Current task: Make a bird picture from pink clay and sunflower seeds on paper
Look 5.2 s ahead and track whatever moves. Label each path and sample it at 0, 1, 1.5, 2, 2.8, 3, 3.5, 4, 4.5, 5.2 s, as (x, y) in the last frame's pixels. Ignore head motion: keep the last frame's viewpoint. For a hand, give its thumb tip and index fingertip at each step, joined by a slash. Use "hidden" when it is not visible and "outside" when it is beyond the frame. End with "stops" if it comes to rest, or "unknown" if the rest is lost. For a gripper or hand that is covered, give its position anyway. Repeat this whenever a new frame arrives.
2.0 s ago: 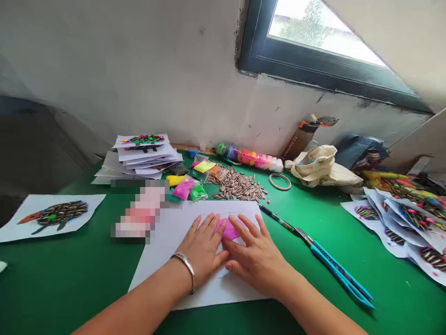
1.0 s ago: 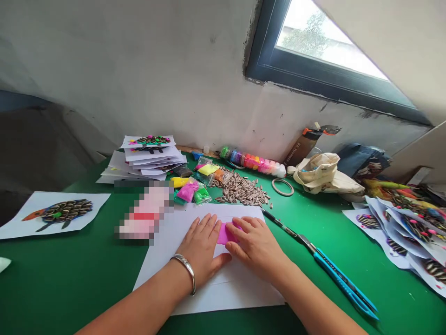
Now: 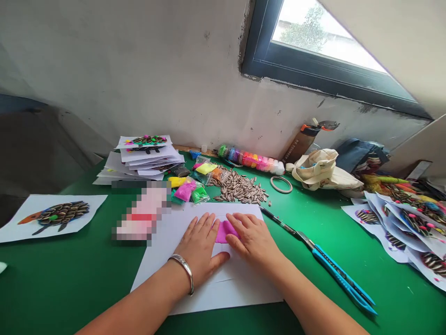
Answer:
small white paper with bird outline: (222, 248) (222, 248) (222, 248) (222, 248) (222, 248) (222, 248) (229, 240) stops
left hand: (226, 252)/(220, 223) (225, 250)/(218, 219) (225, 251)/(218, 220) (225, 251)/(218, 220) (232, 257)/(222, 225) (232, 256)/(222, 226) (227, 253)/(226, 223) (230, 255)/(229, 225) (245, 267)/(238, 231) (243, 266)/(239, 233)
right hand: (225, 236)/(224, 218) (220, 238)/(218, 221) (223, 238)/(220, 221) (225, 240)/(220, 225) (223, 201)/(222, 206) (222, 199)/(221, 203) (251, 215)/(246, 213) (246, 221)/(241, 224) (245, 222)/(240, 226) (248, 221)/(244, 226)

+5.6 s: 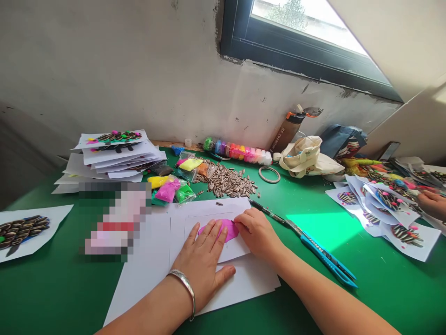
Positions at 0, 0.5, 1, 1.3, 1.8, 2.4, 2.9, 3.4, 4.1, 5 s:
right hand: (238, 221)/(234, 226) (238, 220)/(235, 225) (237, 220)/(234, 224) (236, 218)/(232, 223) (233, 216)/(229, 221) (235, 217)/(232, 222) (241, 221)/(237, 226) (242, 222)/(238, 227) (246, 225)/(232, 218) (246, 233)/(233, 229)

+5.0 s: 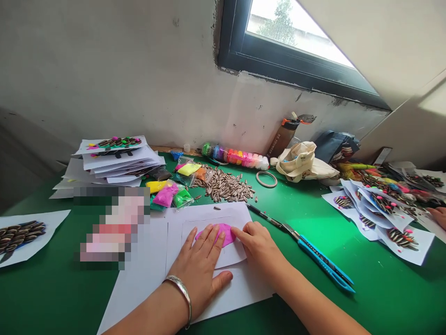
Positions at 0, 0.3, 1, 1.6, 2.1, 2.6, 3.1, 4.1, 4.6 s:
left hand: (231, 270)/(226, 234) (230, 271)/(225, 235) (231, 272)/(225, 234) (229, 273)/(224, 232) (226, 280)/(225, 244) (225, 279)/(224, 245) (223, 278)/(225, 246) (214, 253)/(212, 226) (214, 252)/(212, 226)
right hand: (243, 238)/(231, 234) (244, 237)/(231, 234) (237, 234)/(223, 230) (226, 223)/(219, 226) (222, 229)/(213, 229) (223, 234)/(215, 235) (232, 219)/(224, 221) (226, 221)/(222, 227) (226, 221)/(222, 226)

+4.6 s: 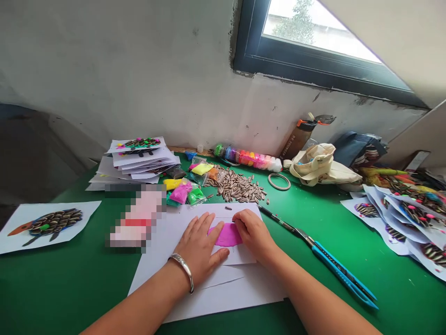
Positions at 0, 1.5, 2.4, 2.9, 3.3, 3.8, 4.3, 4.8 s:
right hand: (238, 220)/(234, 224) (234, 228)/(225, 229) (234, 225)/(224, 225) (232, 228)/(222, 230) (235, 225)/(226, 224) stops

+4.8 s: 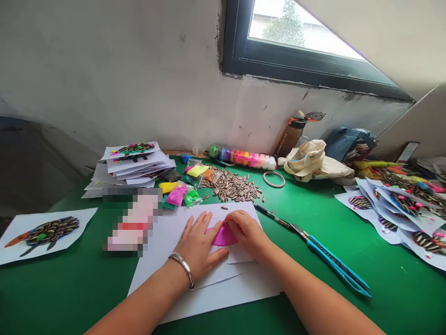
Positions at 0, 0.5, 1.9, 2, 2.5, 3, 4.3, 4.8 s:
striped sunflower seed: (224, 221) (228, 220) (233, 214) (233, 214) (239, 219) hidden hidden hidden
left hand: (225, 250)/(223, 222) (225, 249)/(222, 223) (232, 246)/(230, 222) (232, 246)/(230, 220) (222, 235)/(226, 222) (213, 232)/(220, 223) (211, 229)/(218, 224) (212, 228)/(219, 224)
right hand: (231, 221)/(224, 224) (233, 218)/(228, 223) (237, 212)/(234, 215) (237, 212)/(234, 215) (242, 216)/(239, 219) (241, 240)/(223, 233) (230, 249)/(217, 237) (230, 246)/(218, 237)

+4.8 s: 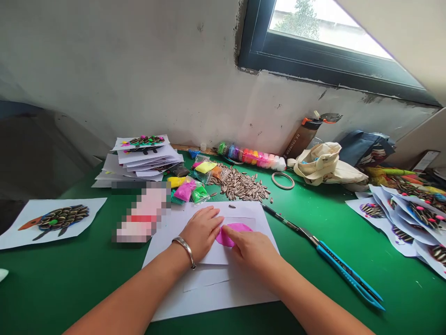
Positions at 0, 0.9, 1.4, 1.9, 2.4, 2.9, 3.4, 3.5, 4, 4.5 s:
left hand: (219, 225)/(225, 221) (218, 225)/(225, 221) (218, 226)/(224, 220) (214, 230)/(225, 226) (210, 229)/(226, 227) (208, 232)/(228, 220) (208, 236)/(232, 224) (209, 235)/(231, 226) (207, 233)/(227, 222) (236, 260)/(244, 235)
right hand: (237, 245)/(225, 235) (239, 245)/(225, 230) (251, 238)/(234, 223) (253, 233)/(239, 214) (250, 229)/(238, 219) (250, 230)/(237, 224) (250, 229)/(237, 224) (249, 230)/(237, 224) (254, 219)/(249, 218) (255, 220)/(250, 220)

